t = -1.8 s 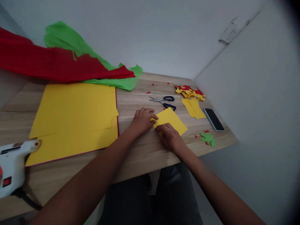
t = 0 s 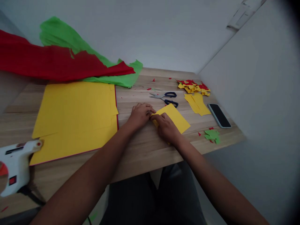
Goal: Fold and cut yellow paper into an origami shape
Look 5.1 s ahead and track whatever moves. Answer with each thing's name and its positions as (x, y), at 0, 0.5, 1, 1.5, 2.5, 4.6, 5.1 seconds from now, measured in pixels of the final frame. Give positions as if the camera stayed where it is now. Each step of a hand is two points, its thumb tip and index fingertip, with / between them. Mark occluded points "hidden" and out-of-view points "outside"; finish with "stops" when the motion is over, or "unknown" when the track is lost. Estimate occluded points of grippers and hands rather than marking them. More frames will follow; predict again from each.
yellow paper sheet: (172, 120) (172, 121) (173, 120) (171, 120) (170, 123) (175, 153) (174, 159)
left hand: (150, 113)/(155, 112) (149, 112)/(151, 110) (150, 113)/(153, 112) (149, 113)/(152, 112) (149, 113)/(152, 112) (162, 133)/(168, 126) (155, 143)/(163, 131)
right hand: (161, 125)/(150, 121) (160, 125)/(150, 117) (160, 125)/(149, 118) (165, 131)/(154, 127) (179, 154)/(169, 148) (193, 154)/(188, 162) (193, 157)/(186, 164)

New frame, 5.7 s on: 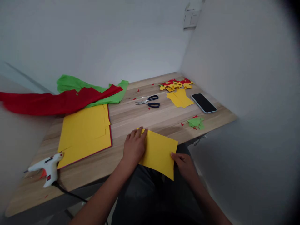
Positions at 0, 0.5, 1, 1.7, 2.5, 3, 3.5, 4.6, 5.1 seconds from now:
yellow paper sheet: (157, 153) (160, 145) (161, 146) (160, 145) (148, 173) (159, 168) (143, 139) stops
left hand: (140, 140)/(146, 129) (140, 143)/(145, 132) (141, 140)/(146, 129) (141, 137)/(144, 128) (148, 143)/(146, 145) (149, 136)/(141, 134) (154, 146)/(155, 136) (155, 141)/(155, 132) (155, 140)/(155, 132)
right hand: (170, 152)/(169, 163) (177, 135)/(178, 143) (175, 131)/(178, 137) (175, 130)/(177, 135) (166, 137)/(164, 130) (154, 142)/(154, 146) (157, 126)/(158, 128) (155, 123)/(159, 123) (154, 123)/(158, 123)

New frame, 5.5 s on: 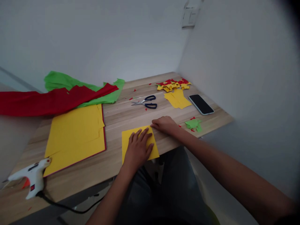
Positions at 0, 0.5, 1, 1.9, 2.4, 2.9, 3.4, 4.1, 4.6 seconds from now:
right hand: (151, 125)/(155, 125) (152, 126)/(155, 126) (152, 126)/(156, 128) (153, 129)/(157, 130) (153, 129)/(158, 131) (154, 131)/(158, 132) (153, 131)/(158, 132) (154, 132)/(159, 133) (154, 134)/(160, 135)

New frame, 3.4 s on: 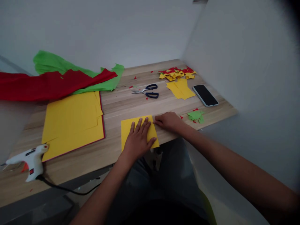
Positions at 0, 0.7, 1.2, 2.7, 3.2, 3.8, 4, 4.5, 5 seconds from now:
yellow paper sheet: (139, 133) (139, 133) (139, 133) (139, 134) (139, 133) (139, 133) (139, 133) (137, 126) (137, 126)
left hand: (154, 137)/(151, 122) (154, 137)/(151, 123) (154, 137)/(151, 122) (154, 138)/(151, 122) (154, 137)/(150, 122) (153, 137)/(151, 122) (153, 137)/(151, 122) (150, 128)/(148, 115) (150, 129)/(149, 116)
right hand: (153, 121)/(158, 123) (153, 122)/(159, 124) (154, 124)/(159, 126) (155, 128)/(160, 130) (155, 130)/(161, 132) (157, 133)/(162, 134) (157, 134)/(162, 135) (155, 127)/(161, 129) (154, 130)/(161, 132)

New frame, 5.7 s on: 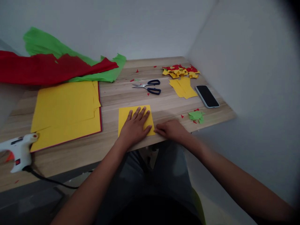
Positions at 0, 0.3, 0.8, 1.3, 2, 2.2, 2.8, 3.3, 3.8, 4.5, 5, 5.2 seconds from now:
yellow paper sheet: (136, 121) (136, 122) (136, 121) (137, 135) (143, 133) (138, 134) (135, 141) (136, 135) (136, 133) (137, 120) (135, 120) (130, 121)
left hand: (150, 126)/(149, 112) (150, 126)/(149, 112) (146, 139)/(142, 121) (137, 153)/(143, 138) (140, 144)/(142, 136) (147, 129)/(149, 121) (145, 132)/(149, 123) (147, 127)/(148, 117) (145, 123)/(147, 113) unknown
right hand: (155, 131)/(161, 134) (155, 132)/(162, 135) (162, 118)/(165, 125) (142, 155)/(143, 135) (168, 136)/(170, 125) (167, 139)/(167, 125) (160, 131)/(162, 121) (160, 121)/(157, 111) (158, 117)/(159, 106) (156, 108)/(156, 98) (157, 111)/(154, 100) (158, 110)/(155, 102)

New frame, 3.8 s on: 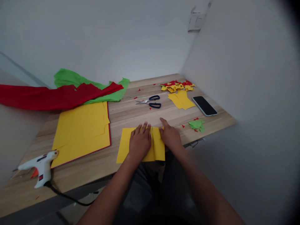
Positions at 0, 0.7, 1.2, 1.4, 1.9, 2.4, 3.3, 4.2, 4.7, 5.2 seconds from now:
yellow paper sheet: (141, 144) (141, 132) (140, 132) (136, 133) (134, 132) (134, 132) (141, 147) (135, 144) (137, 154) (155, 181)
yellow paper strip: hidden hidden hidden (155, 128) (156, 126) (157, 126) (182, 100) stops
right hand: (161, 128)/(161, 118) (158, 120)/(158, 111) (159, 122)/(156, 113) (160, 122)/(157, 114) (161, 125)/(155, 116) (162, 130)/(158, 121) (185, 106)/(183, 101) (153, 155)/(143, 147) (143, 170)/(144, 148) (158, 167)/(156, 163)

